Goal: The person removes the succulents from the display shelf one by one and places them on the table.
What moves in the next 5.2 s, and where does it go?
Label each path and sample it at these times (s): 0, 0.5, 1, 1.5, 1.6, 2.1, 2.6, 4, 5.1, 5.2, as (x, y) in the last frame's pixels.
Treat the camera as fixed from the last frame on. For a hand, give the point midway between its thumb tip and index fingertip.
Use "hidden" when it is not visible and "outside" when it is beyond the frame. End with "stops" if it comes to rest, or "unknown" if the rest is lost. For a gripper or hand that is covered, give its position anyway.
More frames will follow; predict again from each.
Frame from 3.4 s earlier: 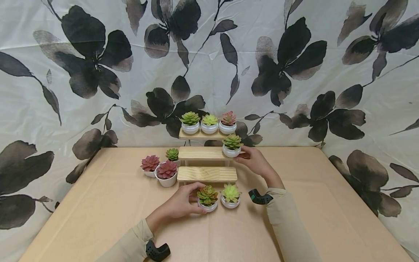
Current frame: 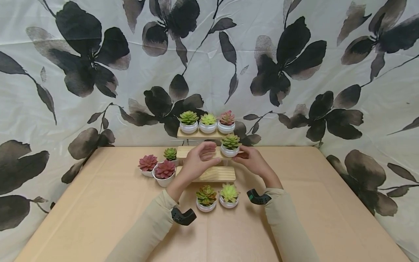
sage green succulent in white pot: (230, 145) (230, 145) (226, 149) (223, 151) (222, 151) (222, 151) (220, 152) (205, 162) (189, 173) (187, 174)
left hand: (217, 152) (218, 152) (218, 152) (219, 152) (219, 152) (219, 153) (217, 153) (202, 164) (187, 175) (185, 177)

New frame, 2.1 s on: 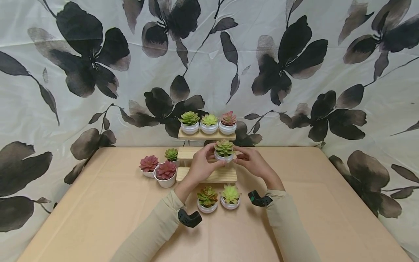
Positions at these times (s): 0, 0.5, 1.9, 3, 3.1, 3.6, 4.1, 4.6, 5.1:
sage green succulent in white pot: (224, 151) (222, 151) (207, 161) (191, 173) (189, 174) (188, 178) (185, 185) (183, 192) (183, 198)
left hand: (221, 153) (219, 152) (204, 164) (189, 175) (187, 176) (185, 181) (182, 187) (180, 194) (181, 202)

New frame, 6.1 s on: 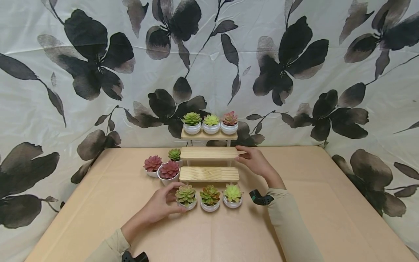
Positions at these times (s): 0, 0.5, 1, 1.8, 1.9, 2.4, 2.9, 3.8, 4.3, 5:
left hand: (184, 198) (183, 195) (182, 188) (180, 176) (180, 175) (182, 170) (183, 165) (188, 156) (192, 153) (190, 152)

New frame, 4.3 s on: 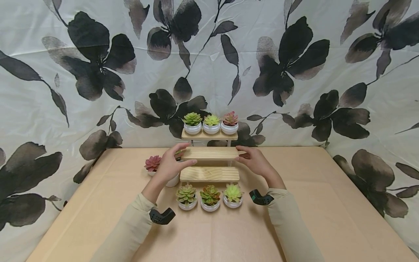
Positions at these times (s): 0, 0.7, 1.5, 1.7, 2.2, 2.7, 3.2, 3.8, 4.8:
right hand: (235, 153) (234, 153) (234, 153) (234, 153) (234, 152) (237, 145) (238, 137) (237, 135) (233, 126)

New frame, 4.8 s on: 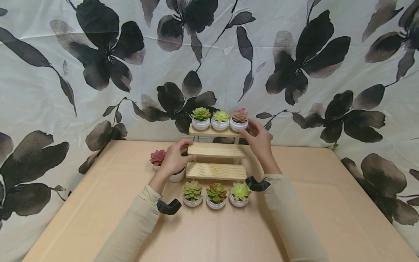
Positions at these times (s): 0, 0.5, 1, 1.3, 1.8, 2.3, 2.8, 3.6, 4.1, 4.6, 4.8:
pink succulent in white pot: (239, 120) (239, 120) (239, 120) (239, 120) (239, 120) (239, 120) (242, 120) (248, 121) (253, 125) (258, 129) (259, 131)
right hand: (243, 124) (241, 123) (239, 122) (237, 122) (237, 121) (237, 122) (240, 121) (246, 122) (252, 126) (256, 130) (258, 132)

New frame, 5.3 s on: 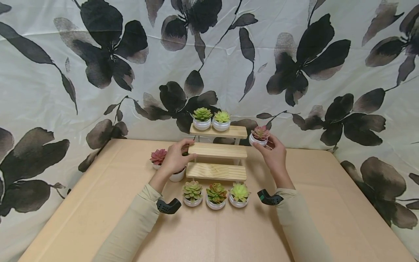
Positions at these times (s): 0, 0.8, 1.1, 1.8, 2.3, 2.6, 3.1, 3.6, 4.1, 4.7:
pink succulent in white pot: (259, 136) (258, 141) (257, 142) (255, 146) (254, 149) (254, 151) stops
right hand: (259, 138) (257, 143) (256, 145) (254, 149) (253, 152) (252, 153) (252, 154) (253, 155) (252, 154) (255, 149)

